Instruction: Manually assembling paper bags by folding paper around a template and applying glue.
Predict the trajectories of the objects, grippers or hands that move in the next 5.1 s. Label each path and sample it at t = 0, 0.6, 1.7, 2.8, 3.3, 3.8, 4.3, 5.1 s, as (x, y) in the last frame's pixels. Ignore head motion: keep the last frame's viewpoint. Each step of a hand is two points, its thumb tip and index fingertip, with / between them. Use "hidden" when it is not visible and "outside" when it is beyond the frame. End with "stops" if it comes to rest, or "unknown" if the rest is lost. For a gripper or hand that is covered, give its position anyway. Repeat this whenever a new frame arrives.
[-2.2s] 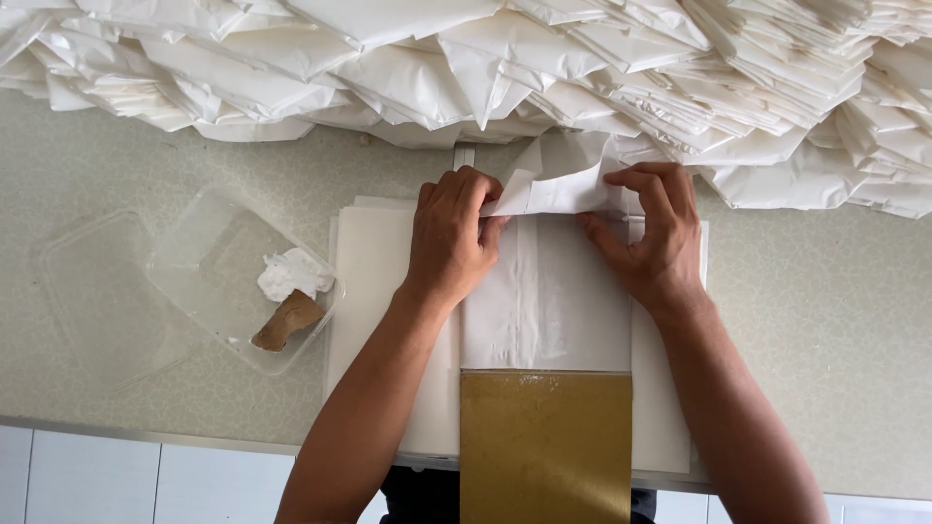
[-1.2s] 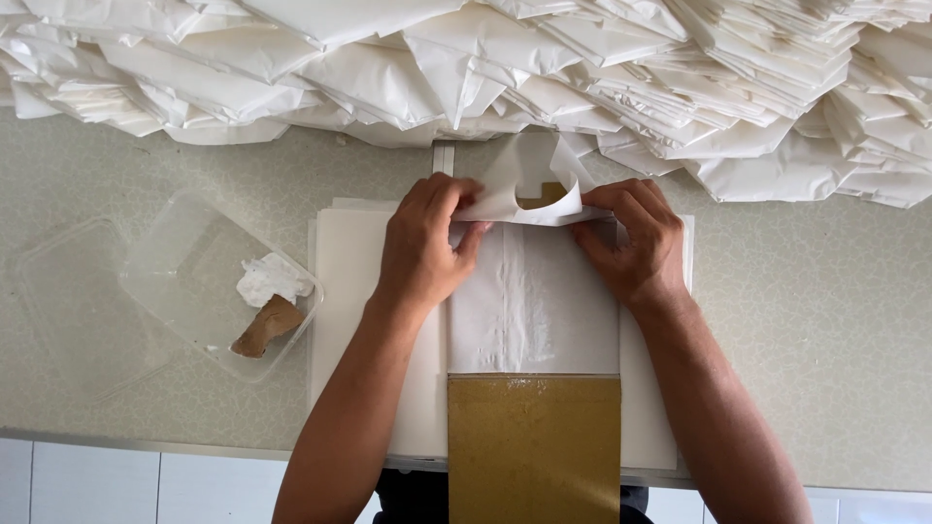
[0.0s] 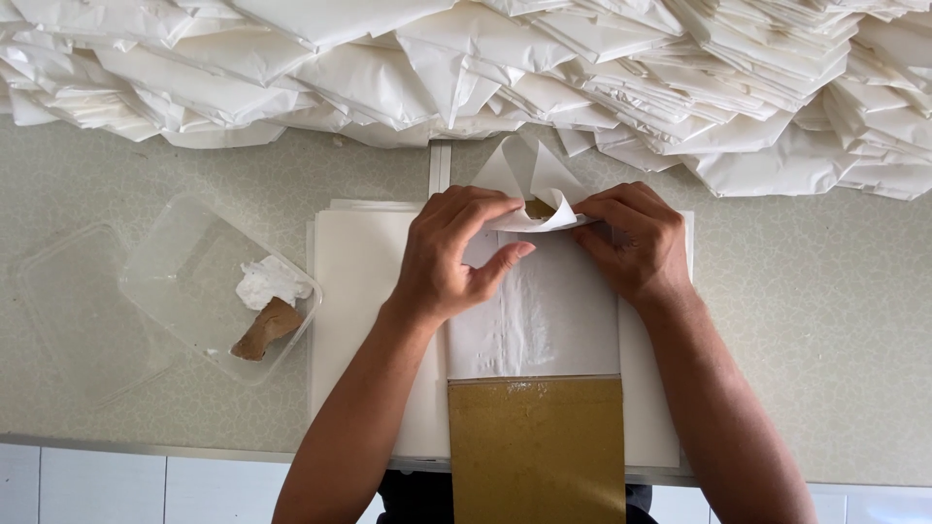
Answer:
left hand: (530, 243)/(525, 208) (570, 208)/(566, 216) (475, 224)/(480, 225) (552, 244)/(538, 256) (554, 248)/(544, 250) (518, 248)/(512, 189) (480, 247)/(486, 254) (514, 288)/(517, 230)
right hand: (574, 217)/(577, 213) (583, 212)/(581, 207) (586, 220)/(577, 219) (574, 221)/(565, 218) (580, 216)/(565, 216) (576, 229)/(568, 225) (559, 250)/(566, 244) (556, 241)/(591, 264)

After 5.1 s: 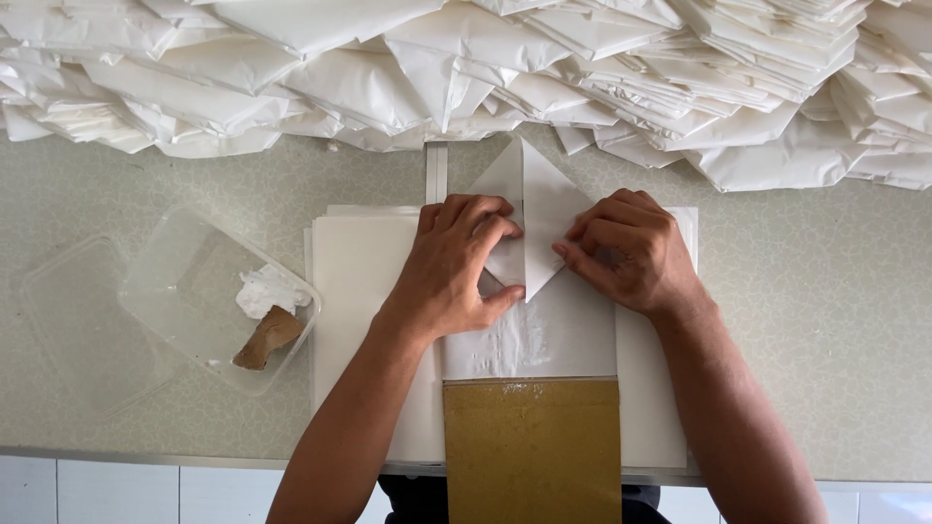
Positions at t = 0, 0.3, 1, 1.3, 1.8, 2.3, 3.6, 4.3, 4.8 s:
left hand: (515, 292)/(516, 233) (517, 295)/(538, 241) (513, 296)/(536, 250) (503, 273)/(532, 251) (503, 283)/(529, 244) (442, 237)/(453, 188) (513, 310)/(529, 258) (515, 304)/(533, 252) (513, 306)/(536, 250)
right hand: (556, 244)/(592, 266) (592, 212)/(639, 250) (573, 260)/(629, 275) (546, 273)/(609, 295) (531, 280)/(575, 289) (546, 247)/(539, 227) (523, 174)/(515, 136) (504, 179)/(503, 154) (523, 149)/(518, 134)

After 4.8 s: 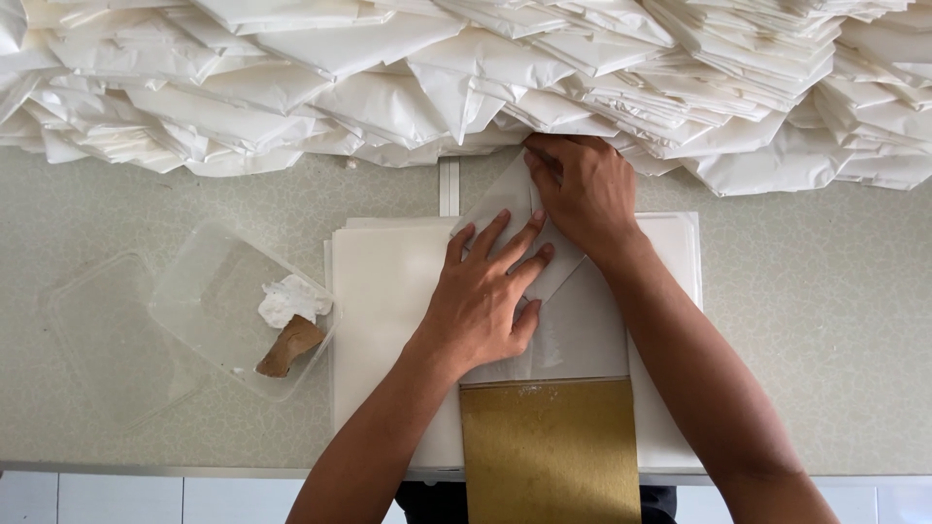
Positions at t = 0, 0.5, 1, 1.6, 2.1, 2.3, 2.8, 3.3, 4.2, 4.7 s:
white paper bag: (556, 282) (555, 284) (548, 294) (545, 299) (542, 299) (542, 298) (519, 293) (545, 292) (527, 326) (535, 294)
brown cardboard glue spreader: (291, 345) (291, 345) (291, 345) (291, 345) (291, 345) (291, 345) (291, 345) (290, 347) (445, 262) (559, 284)
left hand: (531, 307)/(550, 254) (530, 310)/(548, 255) (531, 309)/(548, 255) (539, 306)/(529, 227) (492, 294)/(535, 250) (492, 286)/(527, 263) (503, 275)/(535, 243) (489, 269)/(530, 246) (518, 259)/(544, 239) (506, 268)/(529, 253)
right hand: (534, 161)/(528, 147) (540, 163)/(538, 158) (542, 218)/(543, 214) (546, 251)/(550, 252) (571, 298)/(555, 291) (570, 294)/(563, 295) (508, 313)/(521, 305) (306, 349)/(313, 363) (447, 269)/(444, 245) (576, 288)/(557, 293)

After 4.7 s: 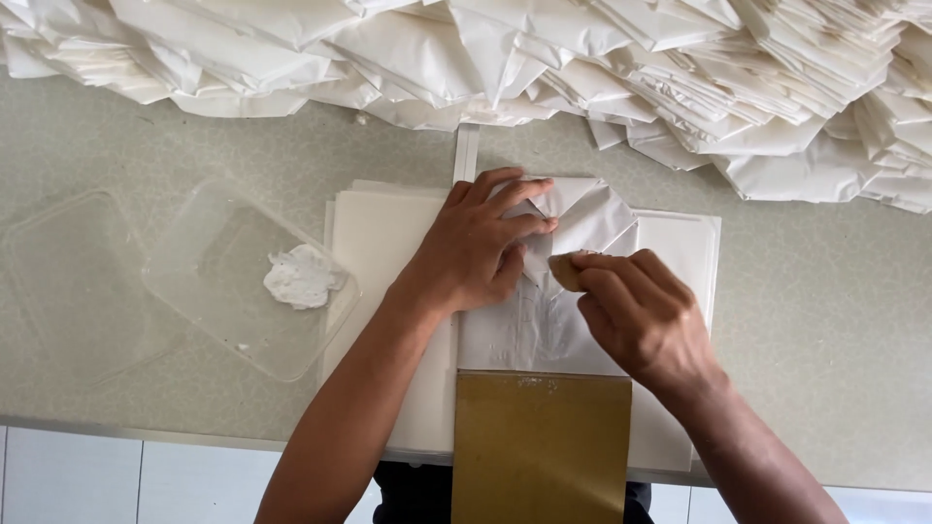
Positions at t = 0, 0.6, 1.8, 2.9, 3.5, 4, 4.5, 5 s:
white paper bag: (545, 279) (539, 270) (525, 315) (545, 283) stops
brown cardboard glue spreader: (568, 271) (563, 282) (531, 273) (316, 304) stops
left hand: (517, 249)/(543, 236) (514, 258)/(547, 233) (529, 257)/(557, 224) (514, 265)/(533, 249) (532, 255)/(527, 254) (541, 233)/(527, 240) (541, 223)/(537, 223) (538, 228)/(550, 225)
right hand: (593, 278)/(573, 281) (552, 302)/(545, 304) (543, 305)/(505, 303) (571, 308)/(582, 269) (588, 250)/(593, 251) (581, 224)/(592, 235) (582, 223)/(600, 231) (578, 227)/(575, 220)

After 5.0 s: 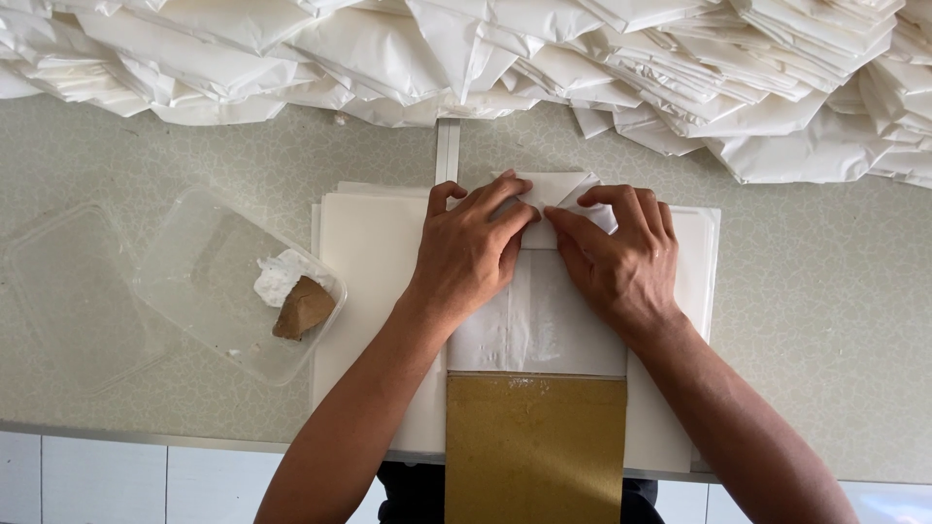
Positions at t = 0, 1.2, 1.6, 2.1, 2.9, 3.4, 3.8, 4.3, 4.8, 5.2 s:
white paper bag: (537, 279) (541, 274) (541, 271) (543, 268) (549, 281) (544, 289) (537, 281) (501, 225) (547, 296) (528, 317)
gold template board: (536, 450) (536, 450) (536, 450) (536, 450) (536, 450) (536, 450) (542, 450) (583, 383) (711, 379) (709, 374)
left hand: (522, 224)/(533, 220) (526, 253)/(540, 204) (523, 224)/(538, 206) (494, 215)/(522, 167) (555, 208)/(533, 157) (549, 195)/(524, 178) (527, 170)/(505, 178) (403, 121)/(396, 131) (419, 258)/(398, 293) (406, 295)/(397, 328)
right hand: (561, 222)/(558, 214) (544, 243)/(539, 228) (583, 228)/(570, 225) (585, 198)/(586, 159) (584, 268)/(628, 196) (592, 322)/(629, 281) (588, 304)/(637, 256) (622, 275)/(638, 232) (746, 226)/(737, 189) (684, 242)/(680, 200)

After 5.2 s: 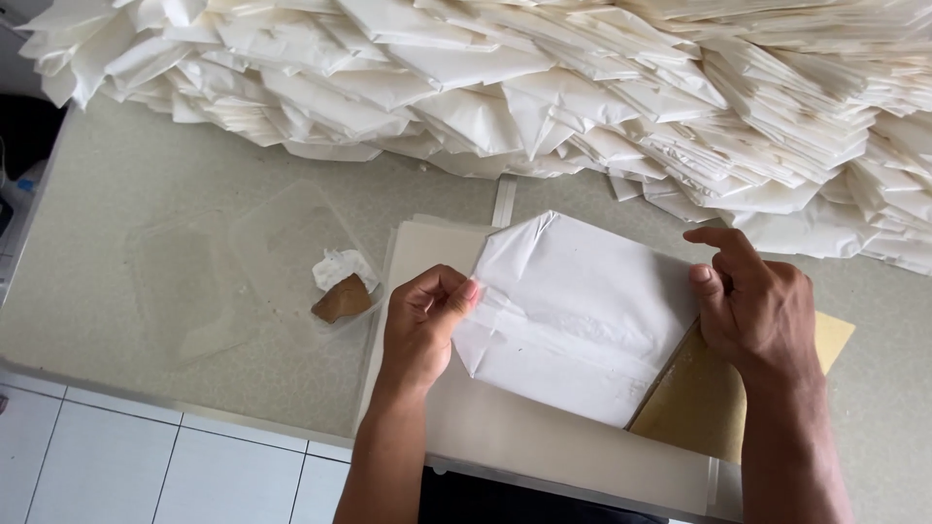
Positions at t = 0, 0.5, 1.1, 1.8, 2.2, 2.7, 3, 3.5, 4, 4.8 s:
white paper bag: (571, 313) (575, 303) (576, 296) (565, 305) (542, 291) (542, 292) (541, 291) (554, 272) (561, 256) (556, 264)
gold template board: (721, 390) (713, 378) (715, 362) (704, 365) (679, 366) (682, 363) (688, 362) (687, 358) stops
left hand: (475, 284)/(463, 311) (471, 265)/(462, 300) (479, 265)/(466, 296) (464, 277)/(466, 305) (475, 251)/(470, 257) (484, 267)/(481, 253) (480, 274)/(477, 251) (498, 244)/(495, 219) (509, 226)/(504, 210) (463, 192)/(493, 190)
right hand: (699, 267)/(697, 241) (710, 251)/(687, 226) (702, 228)/(691, 221) (705, 251)/(683, 250) (673, 244)/(668, 231) (663, 270)/(677, 224) (666, 283)/(679, 224) (654, 281)/(675, 216) (649, 262)/(666, 215) (692, 250)/(688, 218)

